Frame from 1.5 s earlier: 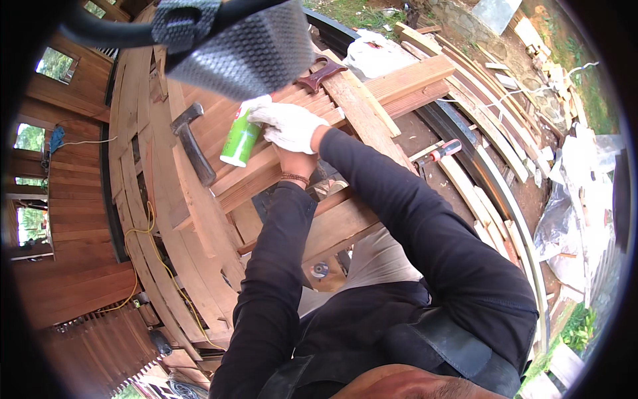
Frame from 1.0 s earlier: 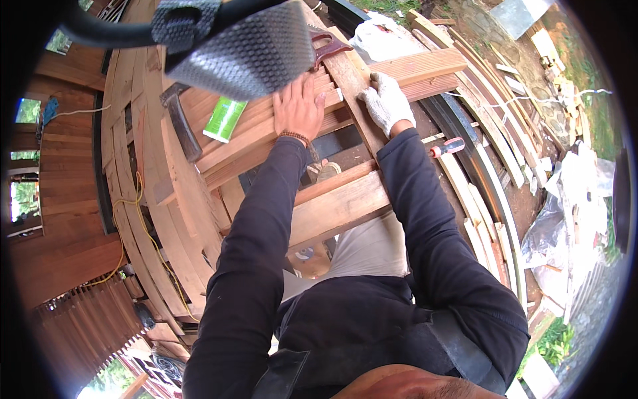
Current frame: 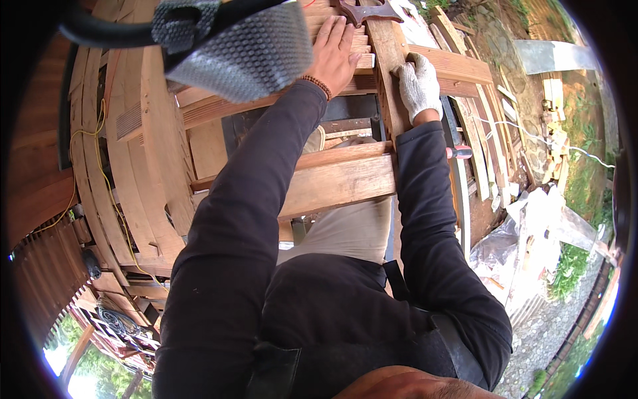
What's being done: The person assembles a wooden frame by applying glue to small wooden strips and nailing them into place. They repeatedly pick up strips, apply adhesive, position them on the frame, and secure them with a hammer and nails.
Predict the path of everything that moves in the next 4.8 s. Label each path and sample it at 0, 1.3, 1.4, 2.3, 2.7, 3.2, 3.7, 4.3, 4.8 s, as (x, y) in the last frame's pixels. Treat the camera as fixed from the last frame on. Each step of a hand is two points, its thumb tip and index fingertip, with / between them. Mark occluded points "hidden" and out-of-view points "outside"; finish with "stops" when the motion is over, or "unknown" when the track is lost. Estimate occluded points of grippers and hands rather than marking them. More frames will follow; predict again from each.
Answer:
reddish wooden slat: hidden hidden hidden hidden hidden hidden (278, 93) (281, 76) (277, 72)
left hand: (356, 53)/(349, 24) (355, 66)/(362, 41) (356, 66)/(363, 42) (354, 67)/(352, 59) (354, 62)/(352, 56) (352, 64)/(350, 55) (323, 69)/(328, 46) (299, 76)/(309, 54) (305, 76)/(311, 54)
right hand: (401, 64)/(410, 55) (403, 62)/(411, 55) (404, 63)/(413, 56) (411, 67)/(418, 59) (406, 64)/(414, 56) (402, 64)/(414, 56) (369, 73)/(387, 44) (324, 67)/(319, 56) (319, 81)/(324, 78)

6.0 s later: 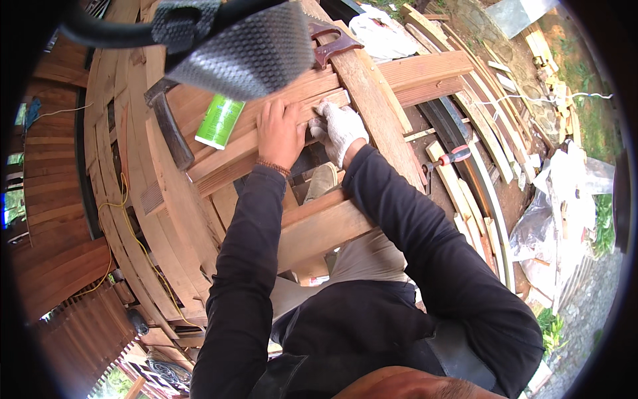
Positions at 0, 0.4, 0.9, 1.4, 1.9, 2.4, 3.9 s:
left hand: (301, 126)/(300, 105) (300, 123)/(300, 105) (303, 123)/(303, 105) (299, 124)/(297, 106) (299, 103)/(295, 100) (299, 96)/(294, 99) (304, 126)/(295, 108)
right hand: (321, 102)/(320, 105) (319, 102)/(318, 106) (325, 110)/(325, 110) (327, 113)/(320, 109) (327, 111)/(322, 108) (327, 112)/(335, 117) (324, 109)/(324, 112)

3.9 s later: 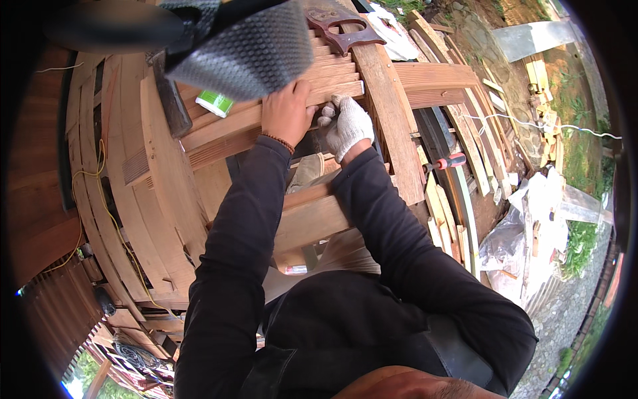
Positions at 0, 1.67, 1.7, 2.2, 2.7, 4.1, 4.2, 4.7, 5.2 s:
left hand: (311, 110)/(306, 90) (296, 117)/(298, 102) (296, 118)/(297, 103) (297, 113)/(300, 100) (299, 114)/(302, 99) (268, 124)/(268, 108) (267, 122)/(268, 107) (266, 123)/(269, 106) (263, 127)/(265, 107)
right hand: (334, 97)/(335, 99) (316, 116)/(314, 99) (316, 117)/(314, 100) (317, 114)/(313, 97) (320, 110)/(315, 96) (291, 117)/(278, 98) (290, 118)/(277, 98) (290, 120)/(278, 100) (283, 119)/(276, 104)

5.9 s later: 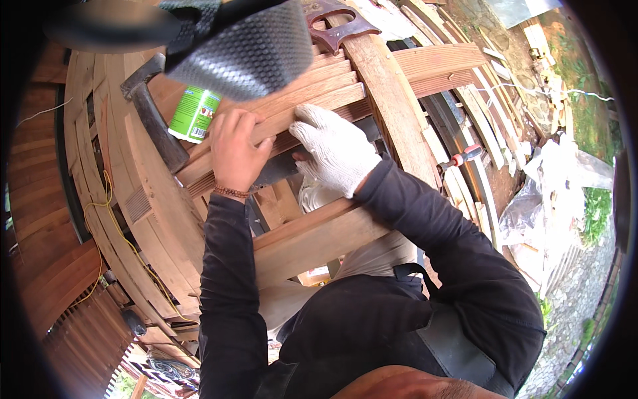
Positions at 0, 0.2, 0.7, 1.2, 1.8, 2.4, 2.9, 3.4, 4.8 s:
left hand: (265, 139)/(259, 121) (269, 135)/(261, 118) (272, 131)/(265, 106) (280, 127)/(270, 109) (280, 126)/(272, 108) (265, 132)/(257, 104) (265, 132)/(256, 108) (292, 119)/(279, 104) (291, 129)/(280, 112)
right hand: (301, 160)/(295, 130) (321, 166)/(321, 130) (321, 148)/(325, 122) (330, 141)/(343, 116) (328, 130)/(350, 99) (317, 147)/(327, 131) (317, 137)/(329, 118) (318, 128)/(332, 112) (297, 125)/(292, 110)

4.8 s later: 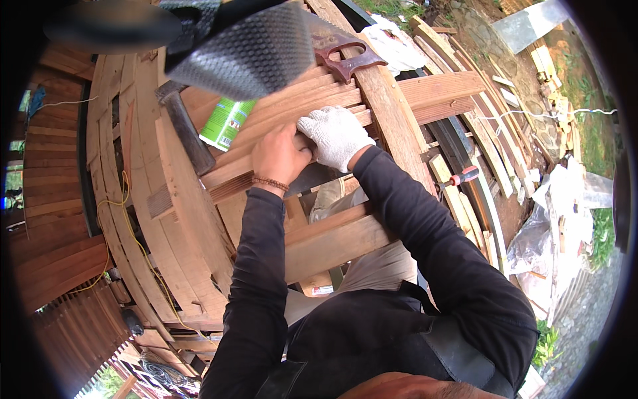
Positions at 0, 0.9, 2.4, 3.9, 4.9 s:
thin pale wooden strip: (402, 100) (402, 100) hidden (379, 56) (342, 71)
left hand: (305, 148)/(297, 133) (305, 153)/(297, 136) (325, 155)/(327, 127) (318, 126)/(312, 111) (294, 137)/(292, 119)
right hand: (311, 145)/(307, 131) (312, 147)/(310, 136) (339, 152)/(337, 135) (407, 91)/(409, 63) (314, 140)/(306, 117)

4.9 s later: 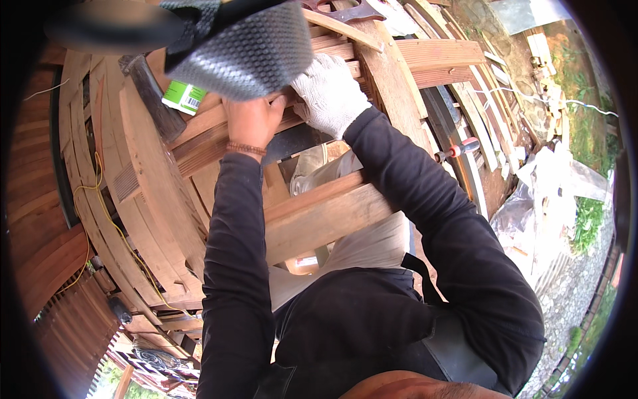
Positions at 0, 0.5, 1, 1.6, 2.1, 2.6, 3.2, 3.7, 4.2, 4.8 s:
left hand: (273, 98)/(271, 77) (276, 95)/(273, 72) (279, 96)/(272, 79) (279, 97)/(273, 77) (280, 96)/(273, 77) (283, 97)/(279, 78) (289, 95)/(280, 76) (263, 104)/(251, 88) (265, 107)/(254, 90) (258, 111)/(247, 92)
right hand: (296, 100)/(287, 74) (297, 92)/(286, 69) (295, 91)/(287, 73) (295, 93)/(287, 74) (295, 91)/(289, 73) (295, 90)/(289, 71) (309, 90)/(295, 68) (281, 96)/(267, 74) (280, 98)/(267, 77) (276, 107)/(267, 86)

